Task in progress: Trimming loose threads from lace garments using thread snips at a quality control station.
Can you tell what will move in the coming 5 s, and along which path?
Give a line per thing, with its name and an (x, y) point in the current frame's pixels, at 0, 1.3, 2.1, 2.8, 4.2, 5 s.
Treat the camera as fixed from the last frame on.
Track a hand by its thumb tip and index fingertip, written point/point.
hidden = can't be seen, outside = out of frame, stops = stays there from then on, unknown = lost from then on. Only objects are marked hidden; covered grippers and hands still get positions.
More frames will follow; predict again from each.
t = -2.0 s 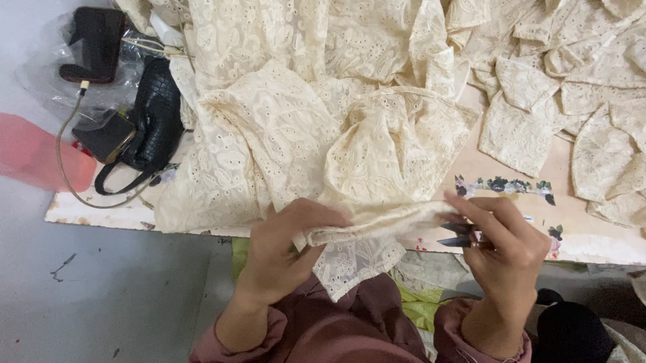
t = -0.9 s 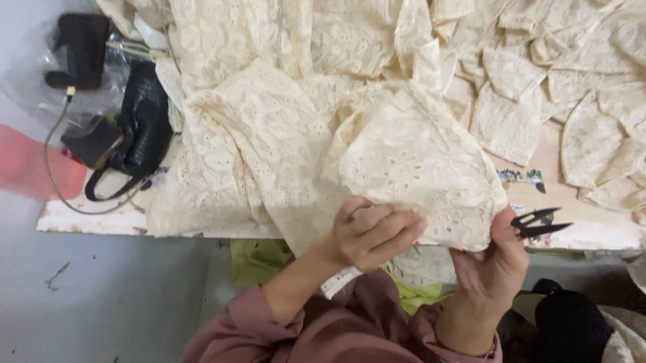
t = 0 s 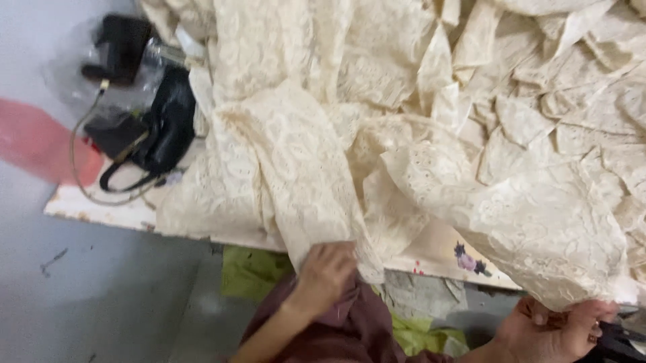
black thread snips: hidden (481, 290) (425, 317) (444, 312) (398, 302) (389, 316)
cream lace garment: (333, 161) (332, 185) (329, 188) (327, 191) (322, 198) (319, 200)
left hand: (336, 268)/(361, 261) (327, 270)/(324, 268) (342, 289)/(347, 273) (329, 293)/(337, 303) (343, 301)/(353, 282) (341, 304)/(349, 274)
right hand: (603, 305)/(589, 317) (440, 265)/(453, 261) (403, 284)/(398, 284) (404, 300)/(421, 275) (388, 315)/(410, 297) (386, 326)/(394, 320)

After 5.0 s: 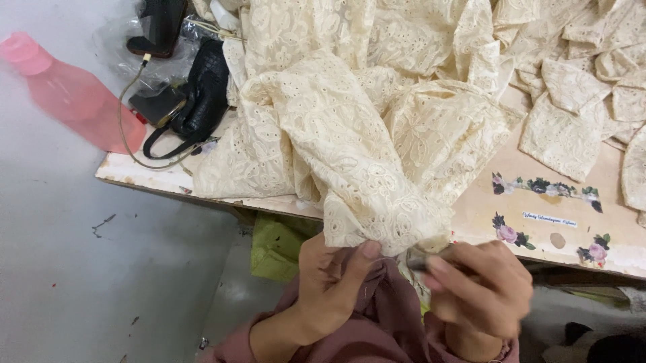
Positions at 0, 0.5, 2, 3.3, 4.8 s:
black thread snips: (424, 262) hidden hidden hidden (513, 237)
cream lace garment: (353, 139) (353, 137) (360, 136) (357, 135) (356, 91)
left hand: (374, 242)/(383, 215) (367, 237)/(370, 236) (382, 233)/(377, 248) (370, 223)/(367, 246) (369, 141)/(327, 108)
right hand: (421, 272)/(429, 265) (419, 287)/(459, 249) (488, 275)/(502, 266) (502, 317)/(489, 254) (513, 184)/(496, 200)

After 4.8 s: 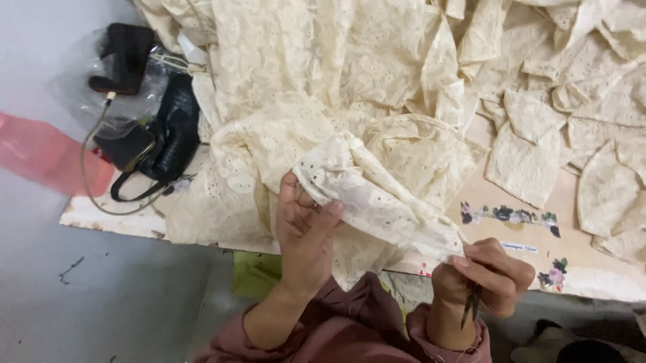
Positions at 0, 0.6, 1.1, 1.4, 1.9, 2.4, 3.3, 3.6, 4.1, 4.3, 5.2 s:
black thread snips: (471, 300) (453, 280) (466, 258) (464, 250) (432, 256) (505, 320) (410, 209) (594, 285) (485, 226) (446, 202) (500, 222)
cream lace garment: (323, 156) (333, 157) (321, 165) (318, 162) (315, 158) (323, 159) (320, 149) (329, 151) (336, 150) (337, 162) (338, 165)
left hand: (337, 208)/(297, 167) (340, 272)/(340, 268) (318, 235)/(350, 239) (298, 223)/(325, 251) (336, 248)/(353, 246) (360, 256)/(336, 242) (266, 184)/(230, 163) (354, 161)/(345, 112) (334, 219)/(331, 197) (305, 239)/(304, 217) (291, 174)/(265, 172)
right hand: (470, 249)/(456, 261) (454, 245)/(438, 239) (427, 278)/(423, 267) (427, 259)/(427, 249) (394, 248)/(388, 240) (462, 310)/(454, 321) (404, 215)/(399, 198) (571, 235)/(580, 238) (438, 214)/(491, 169) (416, 202)/(419, 157) (457, 214)/(459, 217)

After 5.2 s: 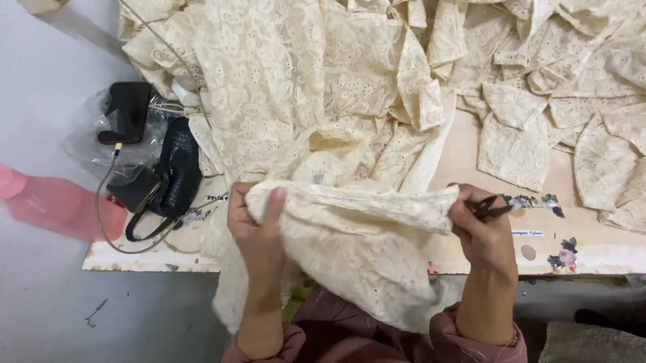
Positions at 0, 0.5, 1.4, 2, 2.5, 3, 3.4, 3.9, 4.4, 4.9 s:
black thread snips: (487, 209) (482, 240) (527, 187) (505, 224) (551, 217) (461, 206) (474, 267) (428, 259) (432, 256) (435, 244)
cream lace garment: (323, 176) (316, 173) (307, 170) (314, 173) (314, 175) (315, 174) (317, 174) (323, 173) (314, 175) (316, 180)
left hand: (278, 191)/(255, 192) (389, 259)/(378, 262) (353, 271)/(344, 259) (353, 249)/(351, 235) (353, 254)/(331, 257) (363, 266)/(353, 258) (367, 270)/(354, 252) (360, 275)/(341, 248) (364, 280)/(345, 271) (366, 265)/(327, 262)
right hand: (446, 207)/(448, 209) (433, 236)/(418, 233) (493, 163)/(503, 147) (466, 220)/(460, 243) (508, 213)/(508, 239) (433, 181)/(442, 166) (436, 249)/(429, 251) (422, 268)/(437, 244) (411, 275)/(432, 210) (407, 225)/(406, 217)

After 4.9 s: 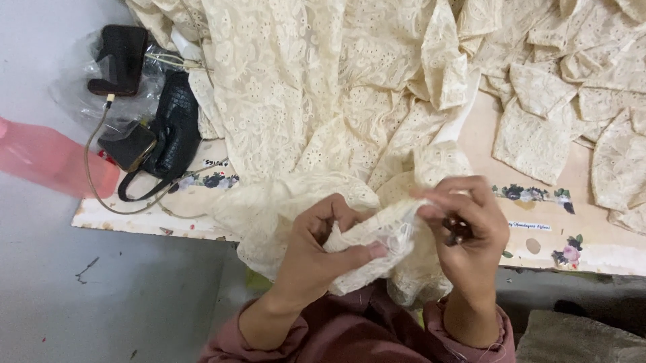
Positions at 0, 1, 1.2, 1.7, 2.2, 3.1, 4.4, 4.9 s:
black thread snips: (456, 232) (440, 244) (428, 245) (522, 231) (502, 254) (537, 266) (456, 218) (422, 238)
left hand: (384, 250)/(342, 243) (377, 231)/(363, 168) (378, 232)/(366, 170) (357, 222)/(346, 207) (415, 260)/(428, 232) (333, 218)/(314, 214) (352, 256)/(349, 256) (369, 254)/(359, 251)
right hand: (427, 209)/(428, 200) (437, 252)/(452, 234) (429, 252)/(443, 233) (473, 227)/(473, 213) (452, 243)/(441, 233) (493, 244)/(483, 246) (426, 199)/(430, 178) (406, 259)/(428, 216)

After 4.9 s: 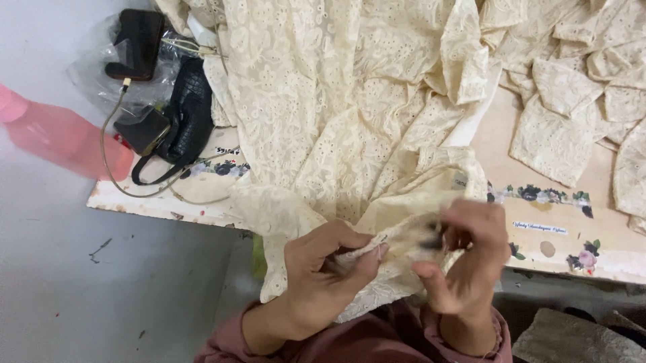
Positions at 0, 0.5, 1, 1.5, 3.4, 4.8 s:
black thread snips: (436, 237) (405, 250) (445, 282) (443, 254) (405, 281) (513, 226)
left hand: (382, 251)/(372, 247) (384, 251)/(376, 247) (366, 275)/(358, 275) (332, 250)/(331, 255) (338, 276)/(356, 265) (379, 277)/(389, 258)
right hand: (419, 257)/(444, 215) (409, 257)/(418, 246) (428, 240)/(434, 245) (422, 247)/(432, 227) (400, 249)/(399, 244) (456, 218)/(452, 226)

